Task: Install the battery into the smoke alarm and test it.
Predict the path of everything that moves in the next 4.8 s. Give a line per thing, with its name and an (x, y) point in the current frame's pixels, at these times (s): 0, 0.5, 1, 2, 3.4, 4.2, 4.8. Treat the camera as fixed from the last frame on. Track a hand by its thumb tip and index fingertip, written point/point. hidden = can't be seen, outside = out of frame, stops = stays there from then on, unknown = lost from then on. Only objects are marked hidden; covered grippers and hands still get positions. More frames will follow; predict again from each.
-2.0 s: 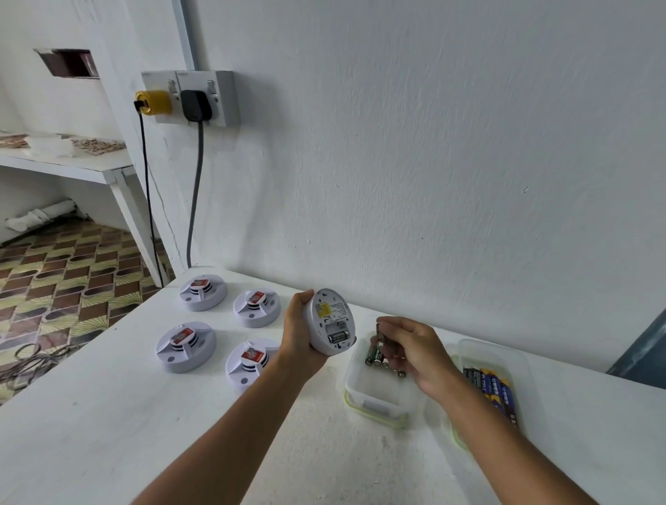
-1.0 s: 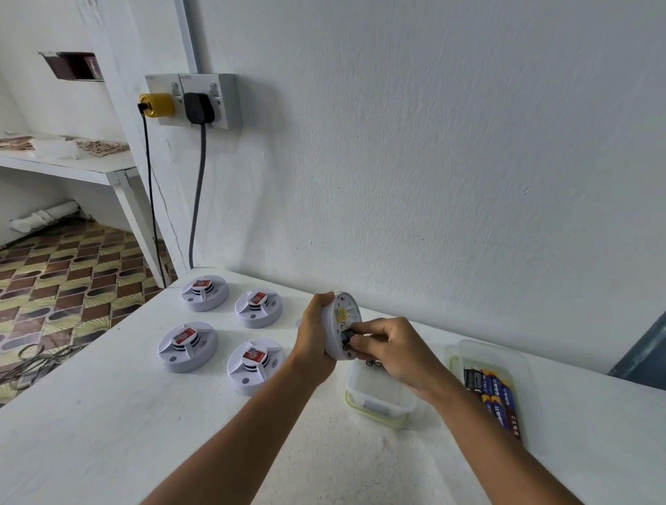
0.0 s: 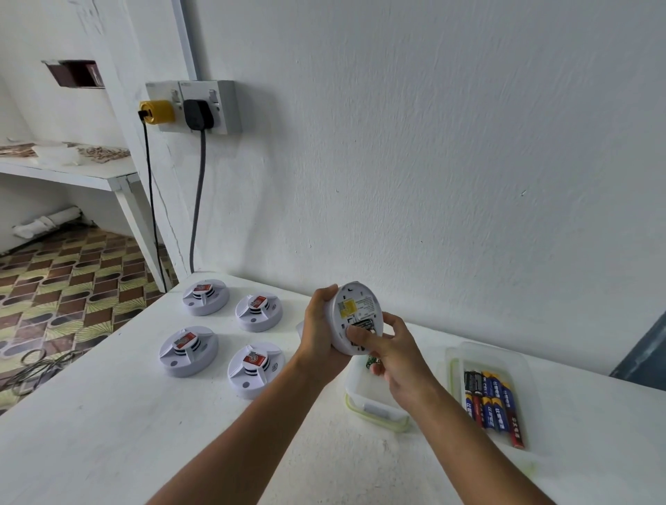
white round smoke alarm: (355, 318) (352, 313) (351, 313) (332, 327) (220, 300) (213, 294) (207, 282)
black AA battery: (363, 330) (354, 335) (352, 334) (337, 347) hidden hidden hidden
white alarm mounting plate: hidden hidden hidden hidden (226, 298) (218, 293) (210, 281)
left hand: (340, 290)/(361, 291) (332, 282)/(372, 287) (331, 280)/(370, 285) (314, 297)/(350, 296) (224, 273)/(244, 281) (212, 279)/(233, 279) (195, 271)/(217, 257)
right hand: (342, 330)/(363, 312) (355, 320)/(362, 283) (352, 334)/(359, 285) (344, 326)/(339, 297) (217, 306)/(224, 284) (218, 277)/(233, 269) (215, 289)/(228, 295)

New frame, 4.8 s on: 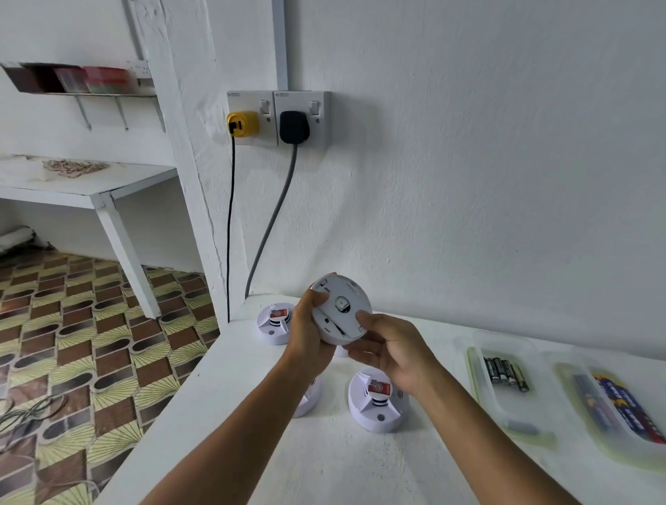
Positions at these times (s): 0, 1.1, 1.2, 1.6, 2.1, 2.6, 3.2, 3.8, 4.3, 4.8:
white round smoke alarm: (338, 309) (346, 312) (347, 311) (366, 335) (330, 417) (317, 443) stops
white alarm mounting plate: (341, 308) (355, 312) (356, 311) hidden hidden hidden hidden hidden hidden hidden
left hand: (331, 298)/(345, 281) (342, 279)/(363, 287) (346, 279)/(363, 281) (371, 283)/(372, 276) (303, 400)/(315, 381) (291, 439)/(296, 412) stops
right hand: (354, 316)/(351, 320) (352, 300)/(357, 313) (356, 301)/(352, 312) (384, 293)/(356, 310) (346, 411)/(325, 378) (322, 483)/(318, 405) stops

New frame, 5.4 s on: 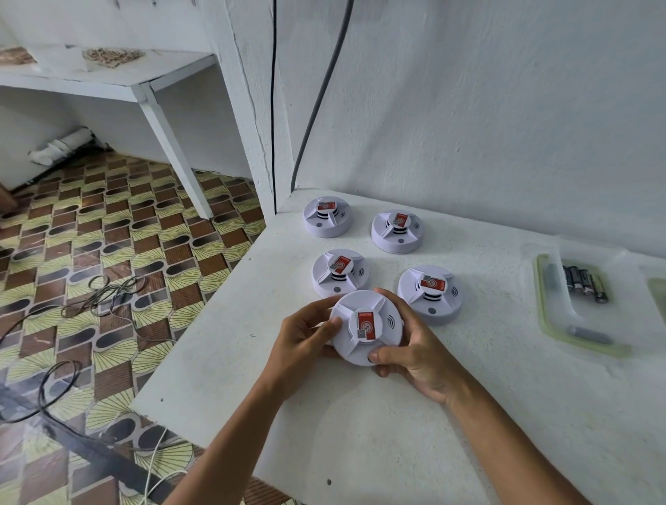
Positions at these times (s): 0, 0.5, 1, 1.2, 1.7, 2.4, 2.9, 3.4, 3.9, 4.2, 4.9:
right hand: (368, 359)/(368, 295) (367, 360)/(368, 295) (367, 359)/(368, 296) (367, 359)/(368, 296) (365, 362)/(366, 296) (365, 361)/(366, 295) (366, 361)/(366, 296) (365, 361)/(366, 296) (407, 305)/(369, 294) (406, 304)/(369, 294) (399, 308)/(368, 296)

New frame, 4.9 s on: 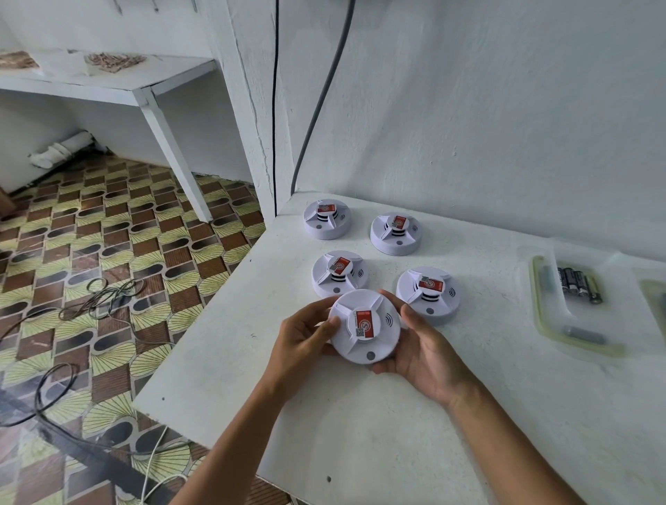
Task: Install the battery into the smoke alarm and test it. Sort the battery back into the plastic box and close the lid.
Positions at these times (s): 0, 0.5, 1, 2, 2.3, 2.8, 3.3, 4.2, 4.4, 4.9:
white round smoke alarm: (364, 326) (363, 327) (364, 327) (364, 327) (364, 327) (386, 300) (472, 226) (502, 244) stops
clear plastic box with black batteries: (586, 297) (586, 297) (586, 297) (586, 297) (586, 297) (586, 297) (586, 297) (586, 297) (590, 295) (644, 274)
clear lid with green rim: (576, 305) (576, 305) (576, 305) (576, 305) (576, 305) (576, 305) (576, 305) (576, 305) (576, 306) (572, 268)
left hand: (337, 317)/(344, 299) (337, 317)/(345, 298) (338, 317)/(344, 299) (336, 318)/(342, 300) (337, 317)/(343, 300) (356, 285)/(365, 273) (436, 212)/(432, 209) (531, 276)/(525, 269) (530, 288)/(519, 273) (538, 226)/(562, 226)
right hand: (397, 307)/(367, 296) (396, 309)/(366, 297) (394, 314)/(367, 297) (390, 316)/(366, 297) (389, 316)/(367, 297) (389, 298)/(385, 278) (448, 248)/(473, 209) (641, 271)/(653, 270) (651, 296)/(651, 293) outside

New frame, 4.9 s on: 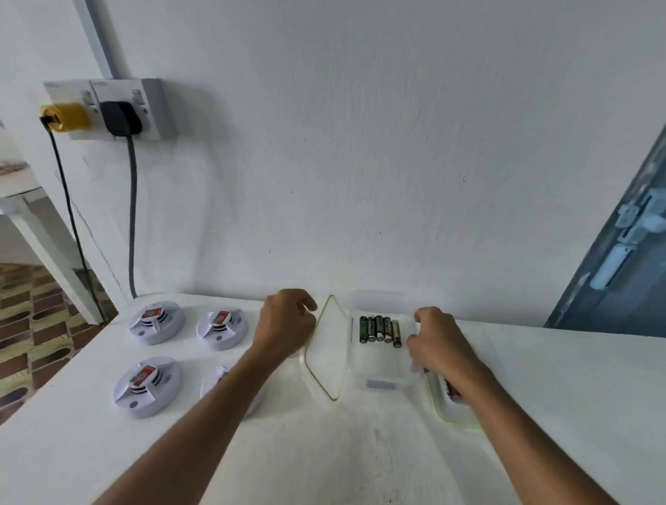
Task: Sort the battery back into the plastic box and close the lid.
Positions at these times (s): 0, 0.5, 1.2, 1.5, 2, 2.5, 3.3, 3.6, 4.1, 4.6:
clear plastic box with black batteries: (383, 342) (360, 364) (361, 370) (361, 370) (361, 370) (362, 366) (362, 364) (351, 370) (346, 377) (347, 374)
clear lid with green rim: (326, 347) (289, 296) (372, 314) (359, 335) (363, 356) (363, 356) (362, 356) (349, 362) stops
left hand: (299, 314)/(317, 311) (252, 264)/(261, 261) (303, 292)/(320, 318) (332, 326)/(319, 321) (338, 349)/(316, 334) (342, 352)/(327, 331) (360, 412)/(346, 370) (316, 400)/(325, 373) (336, 414)/(320, 346) (332, 412)/(316, 361)
right hand: (421, 338)/(418, 334) (391, 360)/(392, 359) (390, 278)/(365, 291) (382, 321)/(382, 319) (390, 344)/(401, 317) (385, 358)/(393, 362) (376, 346)/(379, 321) (359, 348)/(375, 335) (351, 410)/(377, 378) (353, 400)/(360, 368)

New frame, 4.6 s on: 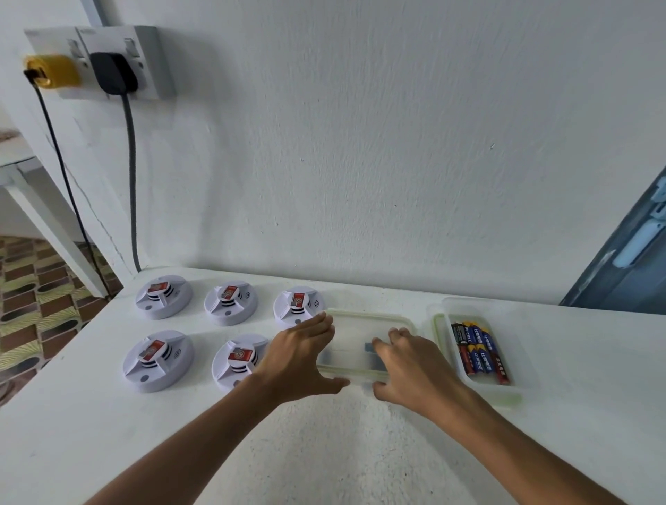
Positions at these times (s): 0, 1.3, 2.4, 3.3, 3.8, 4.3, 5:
clear plastic box with black batteries: (364, 352) (378, 345) (367, 351) (369, 341) (371, 343) (367, 334) (369, 334)
clear lid with green rim: (364, 344) (377, 337) (367, 342) (368, 334) (371, 335) (367, 327) (369, 327)
clear plastic box with blue batteries: (480, 349) (480, 349) (480, 349) (480, 349) (480, 349) (480, 349) (508, 358)
left hand: (348, 388)/(330, 337) (372, 391)/(371, 321) (357, 384)/(352, 319) (342, 356)/(352, 332) (363, 389)/(364, 319) (352, 378)/(360, 314) (463, 342)/(459, 326)
right hand: (369, 377)/(375, 345) (372, 384)/(364, 335) (372, 391)/(380, 323) (382, 336)/(386, 327) (376, 380)/(377, 331) (365, 369)/(372, 327) (510, 343)/(524, 356)

